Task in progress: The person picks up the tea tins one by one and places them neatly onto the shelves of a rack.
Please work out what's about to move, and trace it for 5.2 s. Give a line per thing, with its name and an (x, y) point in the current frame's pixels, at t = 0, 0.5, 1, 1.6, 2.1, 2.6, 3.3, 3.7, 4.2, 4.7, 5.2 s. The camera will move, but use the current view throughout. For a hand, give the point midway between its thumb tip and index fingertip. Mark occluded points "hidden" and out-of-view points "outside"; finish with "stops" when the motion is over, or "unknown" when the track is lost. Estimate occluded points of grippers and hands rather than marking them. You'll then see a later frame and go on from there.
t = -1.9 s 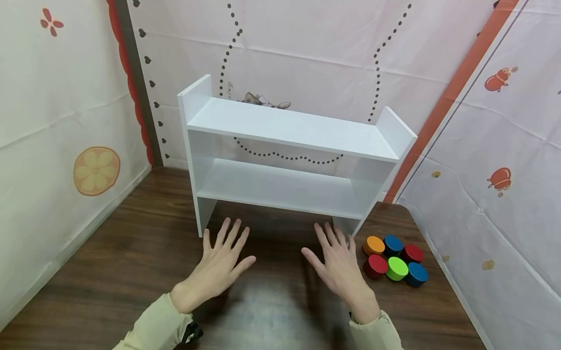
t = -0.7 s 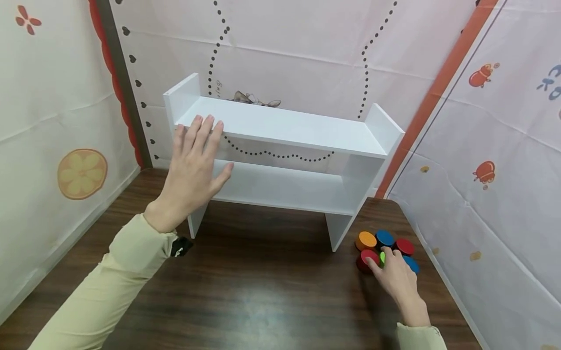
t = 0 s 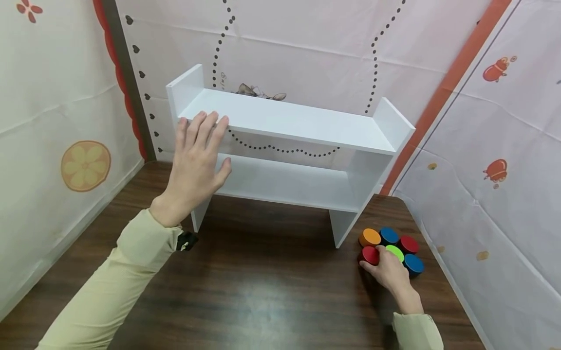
red tea tin: (370, 257) (362, 249) (348, 236) (327, 212) (311, 180) (301, 137) (279, 110) stops
right hand: (367, 258) (359, 251) (342, 238) (322, 214) (305, 183) (295, 137) (273, 109) (270, 112) (297, 111) (340, 158) (361, 207)

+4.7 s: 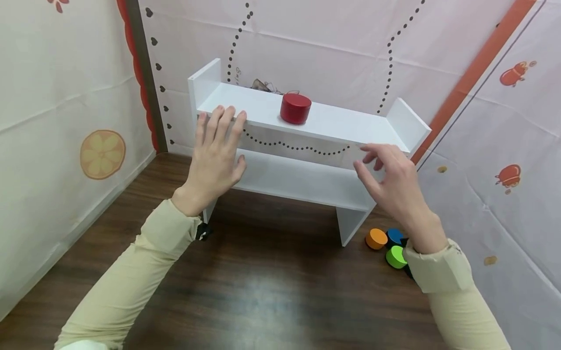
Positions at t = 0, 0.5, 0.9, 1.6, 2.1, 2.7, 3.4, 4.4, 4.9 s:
orange tea tin: (376, 238) (376, 238) (376, 238) (375, 234) (376, 227) (369, 222) (354, 173) (338, 115) (338, 116)
right hand: (355, 157) (372, 206) (379, 233) (374, 237) (375, 229) (368, 225) (352, 173) (336, 111) (361, 123)

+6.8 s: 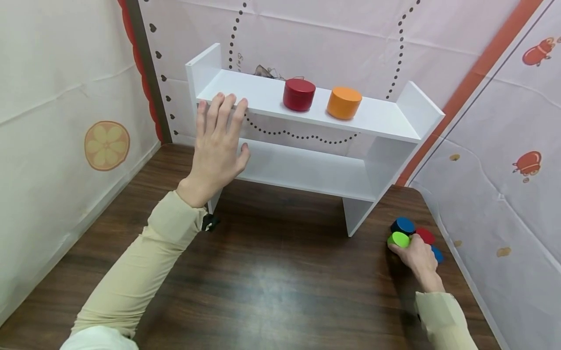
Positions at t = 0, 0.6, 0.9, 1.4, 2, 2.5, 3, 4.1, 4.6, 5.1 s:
lime green tea tin: (399, 241) (393, 221) (391, 213) (389, 190) (390, 146) (394, 111) stops
right hand: (399, 246) (392, 222) (390, 213) (386, 191) (387, 147) (391, 107) (392, 105) (410, 204) (400, 225) (396, 227)

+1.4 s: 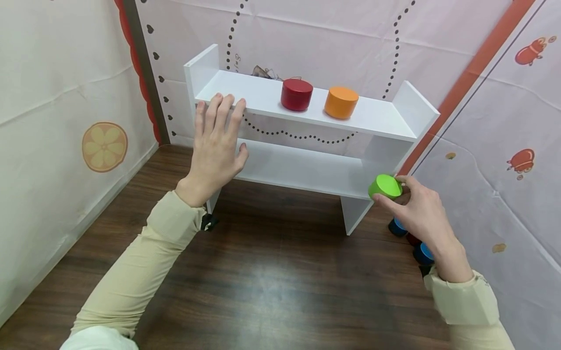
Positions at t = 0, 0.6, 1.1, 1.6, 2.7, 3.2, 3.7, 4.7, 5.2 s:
lime green tea tin: (386, 189) (387, 145) (390, 110) stops
blue tea tin: (397, 227) (397, 227) (397, 227) (397, 227) (397, 227) (397, 224) (392, 224) (389, 219) (386, 213)
right hand: (383, 189) (384, 146) (388, 107) (389, 105) (407, 202) (397, 223) (394, 225) (390, 217) (386, 212)

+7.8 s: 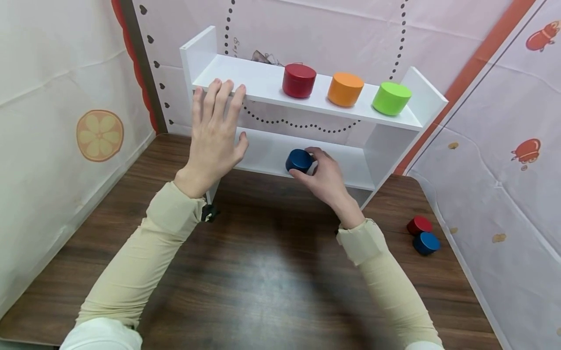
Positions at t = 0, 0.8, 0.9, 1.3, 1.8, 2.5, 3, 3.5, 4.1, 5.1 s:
blue tea tin: (426, 243) (426, 243) (426, 243) (426, 243) (426, 243) (427, 243) (423, 241) (415, 234) (399, 221) (363, 197)
right hand: (294, 160) (287, 156) (291, 156) (338, 179) (416, 211) (427, 244) (425, 243) (415, 235) (399, 221) (359, 200)

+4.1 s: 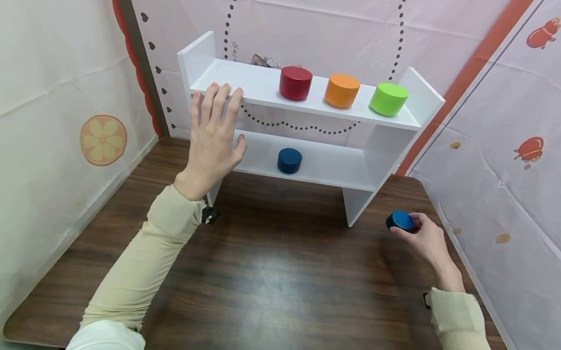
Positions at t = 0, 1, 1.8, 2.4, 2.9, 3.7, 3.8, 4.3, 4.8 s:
blue tea tin: (400, 222) (360, 198) (328, 166) stops
red tea tin: (420, 226) (420, 226) (420, 226) (420, 226) (422, 225) (423, 224) (422, 225) (415, 223) (405, 214)
right hand: (400, 222) (358, 201) (326, 167) (326, 164) (397, 186) (424, 222) (422, 223) (414, 222) (403, 213)

